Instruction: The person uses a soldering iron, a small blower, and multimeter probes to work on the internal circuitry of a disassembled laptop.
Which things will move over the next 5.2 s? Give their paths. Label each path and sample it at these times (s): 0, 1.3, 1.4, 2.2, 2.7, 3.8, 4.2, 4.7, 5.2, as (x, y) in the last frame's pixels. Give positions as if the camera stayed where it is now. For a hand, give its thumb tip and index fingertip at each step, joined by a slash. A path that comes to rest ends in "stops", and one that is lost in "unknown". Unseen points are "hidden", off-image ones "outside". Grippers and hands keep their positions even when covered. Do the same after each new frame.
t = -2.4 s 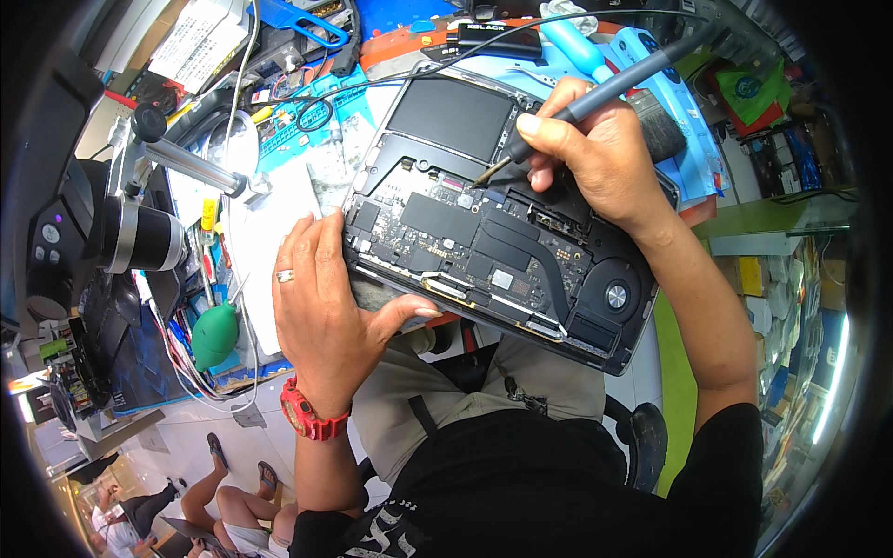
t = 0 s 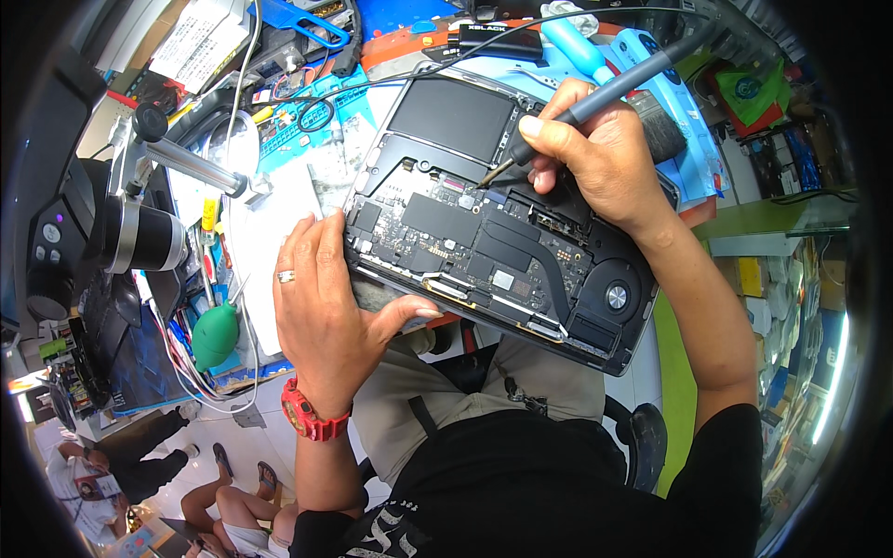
soldering iron with grey-blue handle: hidden (558, 30) (557, 22) outside hidden hidden hidden hidden hidden
left hand: (434, 304)/(332, 214) (443, 280)/(342, 205) (440, 279)/(341, 206) (434, 286)/(340, 210) (431, 295)/(335, 220) (433, 283)/(343, 208) (428, 278)/(341, 206) (429, 281)/(340, 207) (430, 286)/(345, 207)

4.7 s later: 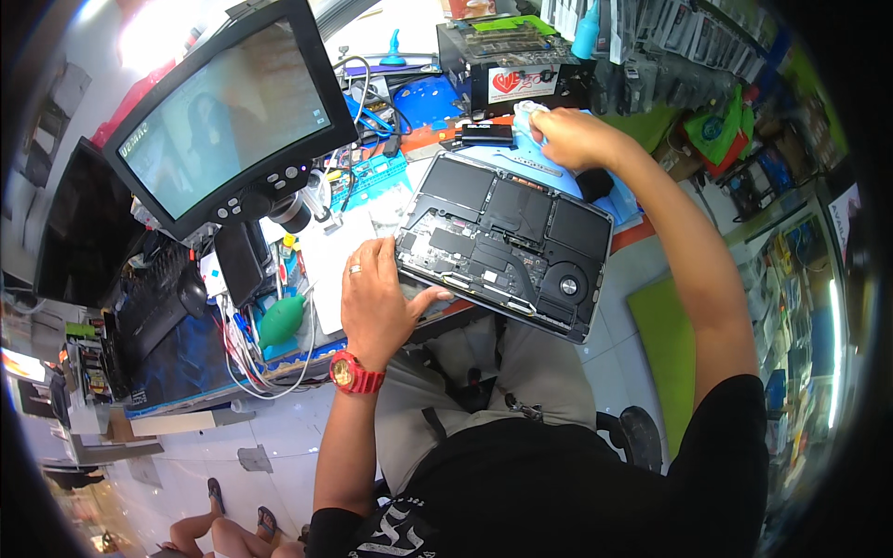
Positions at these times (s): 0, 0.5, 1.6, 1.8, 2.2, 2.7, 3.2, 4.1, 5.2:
light blue squeeze bottle with nozzle: (527, 127) (527, 127) (546, 118) (567, 119) (563, 150) (544, 158) (504, 166) (509, 173) (500, 115)
right hand: (548, 146)/(544, 139) (566, 169)/(564, 160) (549, 104)/(542, 118) (578, 104)/(556, 113) (583, 138)/(559, 147) (566, 147)/(549, 153) (518, 154)/(512, 154) (511, 168)/(518, 153) (501, 117)/(508, 100)

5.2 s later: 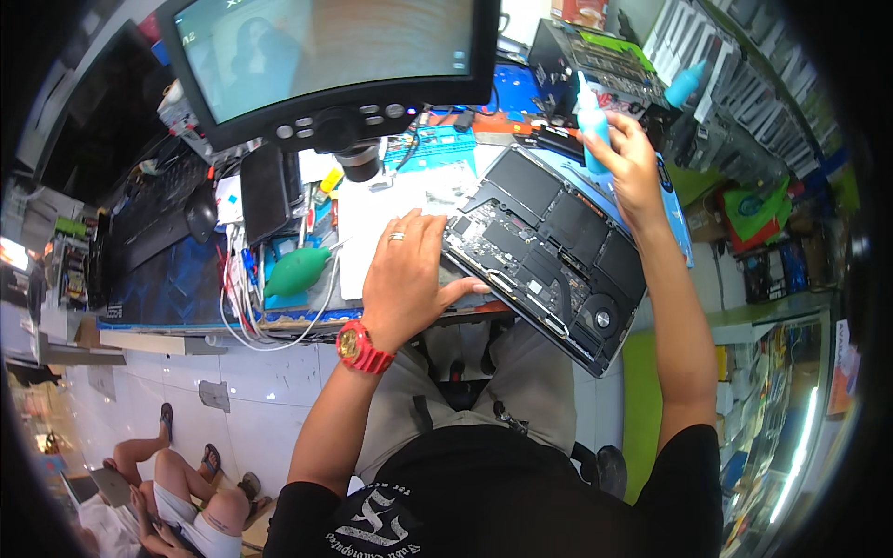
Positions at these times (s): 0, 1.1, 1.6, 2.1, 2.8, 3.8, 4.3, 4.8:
light blue squeeze bottle with nozzle: (593, 131) (443, 145) stops
small white cleaning brush: hidden hidden hidden hidden hidden (295, 218) (491, 283) (532, 230)
left hand: (478, 286)/(439, 217) (488, 284)/(446, 222) (251, 265)/(246, 251) (307, 225)/(309, 221) (319, 209)/(312, 209) (287, 211)/(290, 214) (510, 353)/(501, 337) (505, 309)/(475, 242)
right hand: (585, 131)/(592, 117) (446, 155)/(462, 131) (482, 160)/(488, 113) (541, 234)/(543, 206) (631, 330)/(642, 311) (488, 368)/(490, 355) (497, 300)/(487, 278) (554, 252)/(546, 240)

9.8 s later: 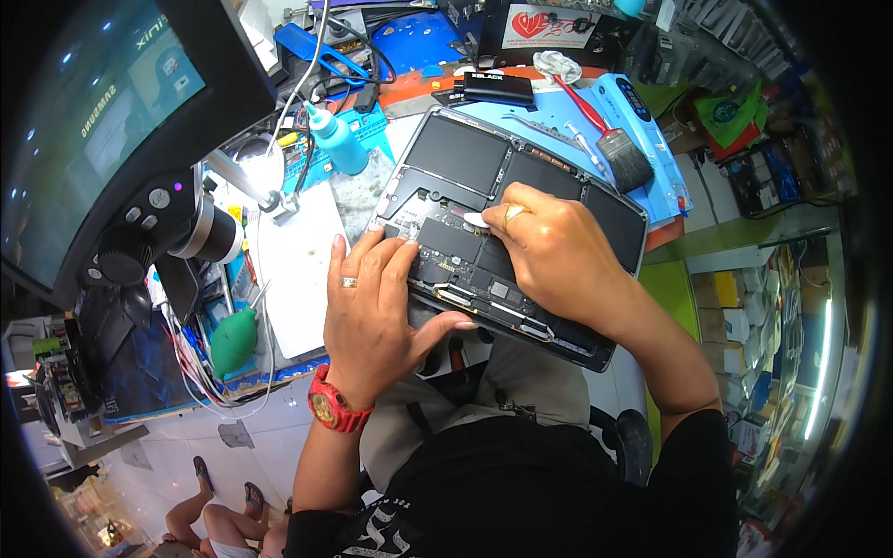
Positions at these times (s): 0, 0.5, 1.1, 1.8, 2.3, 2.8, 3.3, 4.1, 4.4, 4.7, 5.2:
small white cleaning brush: (477, 219) (479, 215) (477, 220) (479, 218) (482, 206) (482, 210) (477, 216) (594, 83) (593, 98) (592, 117) (592, 117)
green rubber bulb air blower: (233, 342) (233, 342) (233, 342) (233, 342) (233, 342) (233, 342) (233, 342) (233, 342) (236, 338) (238, 335) (376, 411)
right hand: (516, 236)/(498, 219) (513, 235)/(496, 221) (516, 233)/(499, 223) (514, 237)/(494, 220) (514, 233)/(494, 218) (517, 231)/(498, 217) (515, 235)/(497, 223) (608, 95)/(600, 82) (615, 104)/(605, 92) (627, 145)/(625, 134) (511, 420)/(494, 427)

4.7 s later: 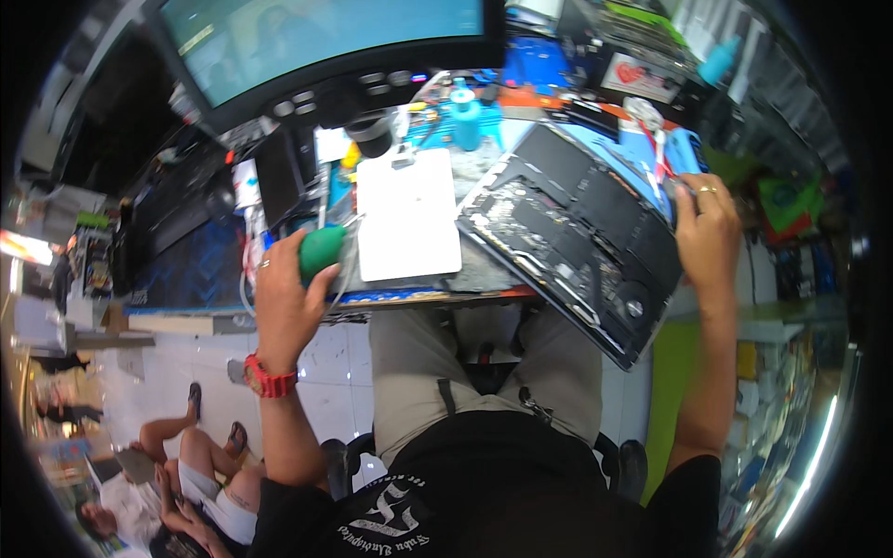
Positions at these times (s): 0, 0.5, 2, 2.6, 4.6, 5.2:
green rubber bulb air blower: (321, 251) (454, 322) (605, 138) (597, 154) (599, 167) (590, 177)
left hand: (327, 268)/(302, 233) (411, 323)/(462, 285) (480, 270)/(451, 191) stops
right hand: (685, 187)/(685, 179) (551, 381)/(543, 370) (593, 76)/(591, 112) (578, 88)/(578, 123) (590, 84)/(585, 128) (565, 112)/(567, 148)

